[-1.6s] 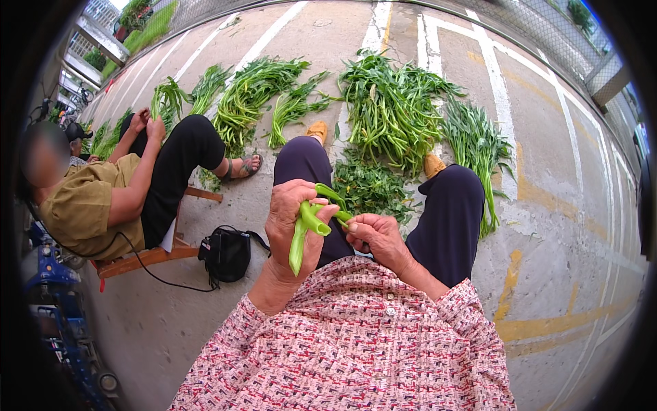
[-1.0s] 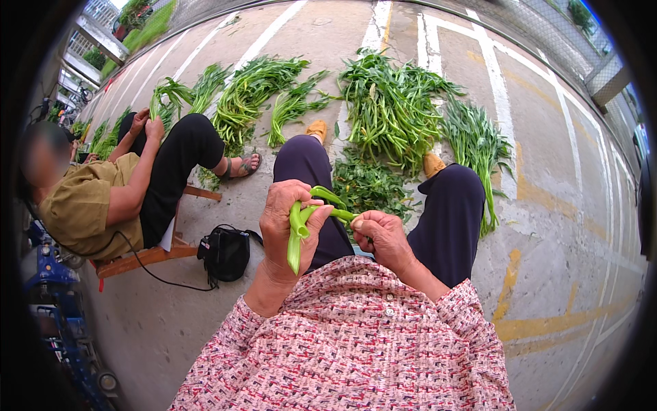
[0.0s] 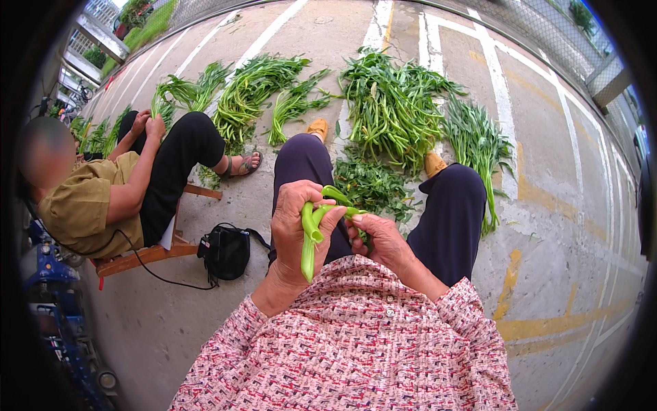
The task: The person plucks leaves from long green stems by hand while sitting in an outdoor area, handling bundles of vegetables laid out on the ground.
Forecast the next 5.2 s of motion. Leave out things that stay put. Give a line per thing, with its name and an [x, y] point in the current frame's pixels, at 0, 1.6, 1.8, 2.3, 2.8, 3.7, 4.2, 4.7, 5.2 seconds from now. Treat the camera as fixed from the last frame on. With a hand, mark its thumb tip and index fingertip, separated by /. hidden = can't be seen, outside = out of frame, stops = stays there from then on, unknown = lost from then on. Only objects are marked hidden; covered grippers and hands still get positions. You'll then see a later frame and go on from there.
pair of leafy green water spinach stems: [320, 212] [308, 212] [315, 229] [335, 242] [320, 259] [273, 191] [269, 197] [255, 191] [248, 194]
left hand: [335, 205]/[321, 197] [325, 205]/[319, 191] [338, 222]/[337, 208] [341, 235]/[340, 223] [332, 253]/[335, 242] [263, 205]/[255, 198] [263, 209]/[255, 201] [222, 199]/[215, 185] [193, 199]/[191, 182]
right hand: [357, 217]/[351, 221] [369, 208]/[362, 214] [361, 212]/[352, 217] [356, 222]/[355, 217] [344, 229]/[341, 238] [415, 142]/[409, 134] [411, 130]/[405, 120] [407, 109]/[404, 94] [408, 122]/[406, 95]

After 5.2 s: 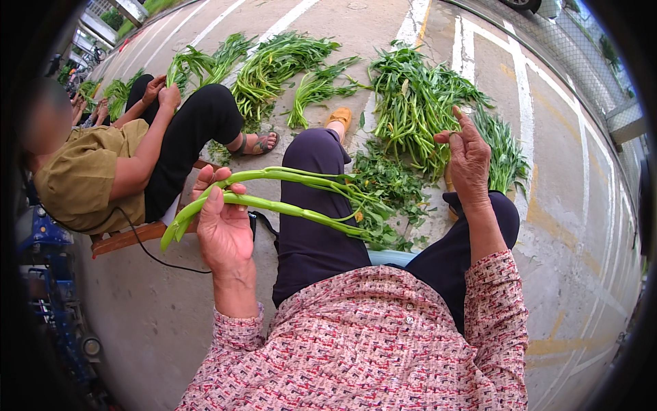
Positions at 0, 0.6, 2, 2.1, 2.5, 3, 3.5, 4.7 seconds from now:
pair of leafy green water spinach stems: [277, 191] [288, 202] [294, 222] [293, 223] [289, 225] [287, 224] [303, 208] [307, 204]
left hand: [213, 191]/[210, 169] [205, 194]/[210, 172] [199, 194]/[215, 175] [200, 193]/[216, 174] [203, 192]/[219, 175] [211, 194]/[224, 174] [273, 213]/[275, 169] [171, 165]/[181, 157]
right hand: [452, 137]/[455, 109] [448, 163]/[464, 129] [399, 211]/[397, 198] [399, 206]/[395, 196] [392, 219]/[389, 204] [415, 213]/[414, 212] [418, 217]/[410, 213] [442, 206]/[435, 201]

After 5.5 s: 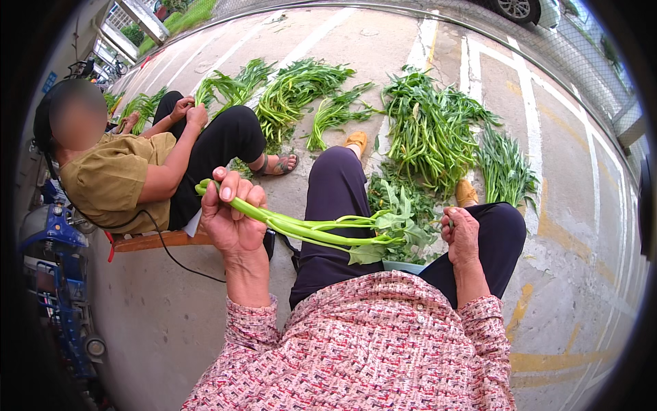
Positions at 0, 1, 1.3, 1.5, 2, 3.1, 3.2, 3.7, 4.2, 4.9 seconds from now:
pair of leafy green water spinach stems: [303, 229] [326, 214] [326, 209] [323, 203] [322, 196] [331, 191] [328, 189] [319, 190] [319, 193] [323, 195]
left hand: [209, 184]/[218, 175] [215, 174]/[225, 168] [211, 168]/[219, 163] [206, 164]/[214, 159] [201, 149]/[216, 144] [218, 142]/[231, 133] [220, 142]/[232, 135] [217, 149]/[230, 144] [218, 154]/[230, 148] [232, 151]/[244, 147]
right hand: [451, 209]/[448, 210] [383, 243]/[384, 232] [387, 235]/[388, 236] [386, 233]/[390, 237] [404, 217]/[402, 222] [420, 218]/[415, 221] [420, 218]/[418, 223] [435, 217]/[427, 219] [429, 223]/[421, 217] [399, 236]/[392, 224]

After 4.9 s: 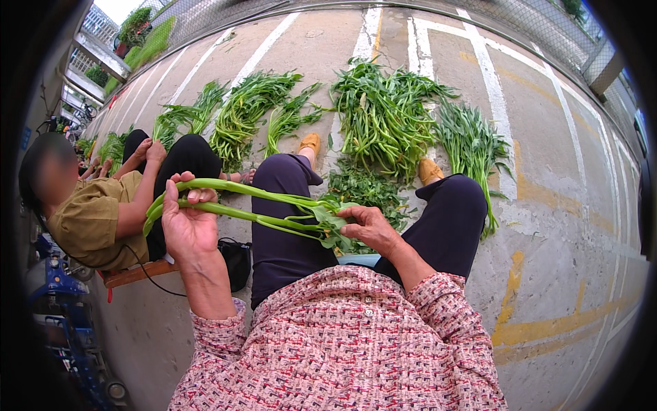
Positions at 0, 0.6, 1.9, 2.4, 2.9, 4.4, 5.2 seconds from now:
right hand: [345, 229]/[339, 218] [354, 223]/[351, 224] [348, 219]/[347, 227] [347, 226]/[352, 231] [357, 227]/[360, 229] [342, 228]/[346, 233] [358, 218]/[357, 221]

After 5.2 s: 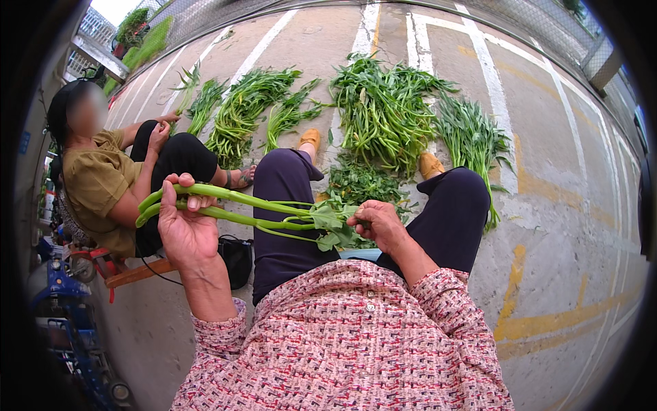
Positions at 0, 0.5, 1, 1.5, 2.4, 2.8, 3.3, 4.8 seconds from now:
pair of leafy green water spinach stems: [253, 211] [250, 210] [250, 209] [253, 209] [250, 212] [249, 212] hidden [240, 216]
right hand: [359, 212]/[358, 215] [354, 218]/[347, 217] [351, 220]/[344, 226] [344, 217]/[343, 226] [351, 216]/[348, 222] [350, 220]/[343, 223] [361, 226]/[344, 218] [388, 163]/[375, 147]

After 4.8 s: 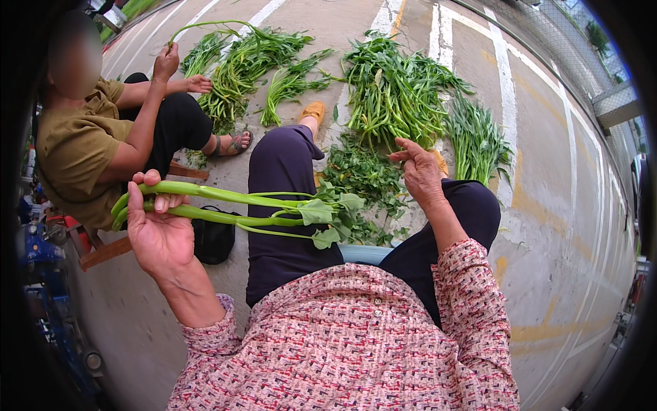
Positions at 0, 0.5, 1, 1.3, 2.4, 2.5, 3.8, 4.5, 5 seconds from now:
pair of leafy green water spinach stems: [244, 210] [245, 204] [245, 205] [244, 205] [260, 210] [262, 210] [254, 212] [245, 214] [246, 216]
left hand: [130, 185]/[139, 176] [126, 183]/[135, 176] [128, 185]/[138, 179] [130, 186]/[140, 181] [148, 179]/[159, 170] [148, 179]/[160, 170] [163, 189]/[175, 185] [152, 187]/[162, 182] [152, 186]/[163, 181]
right hand: [407, 161]/[397, 142] [408, 174]/[403, 166] [401, 190]/[398, 174] [381, 211]/[375, 210] [351, 215]/[351, 223] [355, 214]/[353, 220] [367, 215]/[367, 214] [385, 210]/[383, 209] [386, 217]/[381, 211]

